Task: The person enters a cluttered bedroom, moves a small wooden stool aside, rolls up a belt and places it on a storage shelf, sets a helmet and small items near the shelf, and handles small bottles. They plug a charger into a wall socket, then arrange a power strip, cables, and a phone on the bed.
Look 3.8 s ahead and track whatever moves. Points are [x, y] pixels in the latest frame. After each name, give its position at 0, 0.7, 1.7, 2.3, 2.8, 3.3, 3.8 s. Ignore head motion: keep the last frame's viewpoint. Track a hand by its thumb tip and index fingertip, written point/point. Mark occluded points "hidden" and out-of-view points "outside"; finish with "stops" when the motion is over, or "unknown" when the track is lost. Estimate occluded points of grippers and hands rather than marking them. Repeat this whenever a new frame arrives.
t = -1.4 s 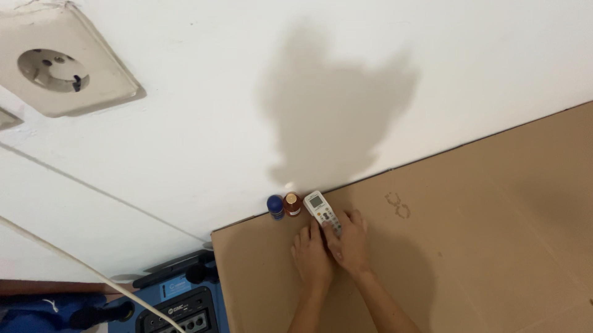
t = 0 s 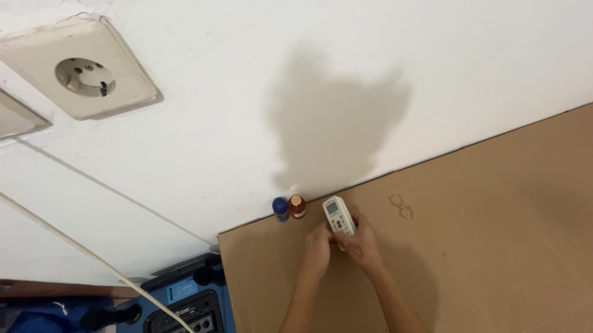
white remote control stack: [340, 221] [336, 231] [328, 217] [322, 214] [320, 215] [315, 204] [319, 228]
left hand: [330, 229]/[333, 224] [333, 215]/[340, 218] [332, 229]/[318, 223] [338, 231]/[317, 217] [336, 233]/[318, 216] [335, 227]/[318, 205] [329, 301]/[324, 297]
right hand: [335, 232]/[350, 214] [335, 249]/[342, 221] [332, 242]/[332, 214] [322, 240]/[326, 212] [321, 243]/[333, 212] [323, 231]/[329, 202] outside

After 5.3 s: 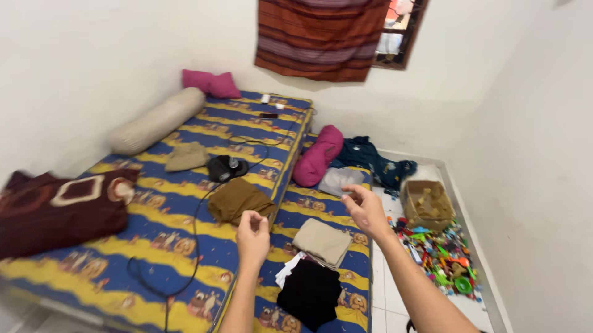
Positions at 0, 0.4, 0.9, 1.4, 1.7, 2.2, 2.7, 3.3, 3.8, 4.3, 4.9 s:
white charger with red cable: [280, 106] [280, 106] [280, 106] [280, 106] [280, 106] [280, 106] [280, 106] [280, 106] [280, 105] [303, 114] [302, 116]
left hand: [263, 216]/[259, 217] [309, 180]/[306, 182] [345, 150]/[341, 150] [399, 120]/[396, 119] [406, 104]/[403, 104] [366, 83]/[364, 86] [337, 83]/[332, 83] [303, 110]/[294, 108] [299, 113]/[292, 113] [294, 113]/[293, 114] [296, 106]/[295, 110]
right hand: [343, 195]/[342, 189] [387, 172]/[388, 167] [416, 146]/[416, 143] [461, 117]/[458, 116] [453, 102]/[450, 106] [398, 77]/[397, 81] [350, 78]/[349, 80] [312, 99]/[311, 99] [291, 101]/[289, 103] [310, 108]/[311, 109] [311, 109]/[312, 109]

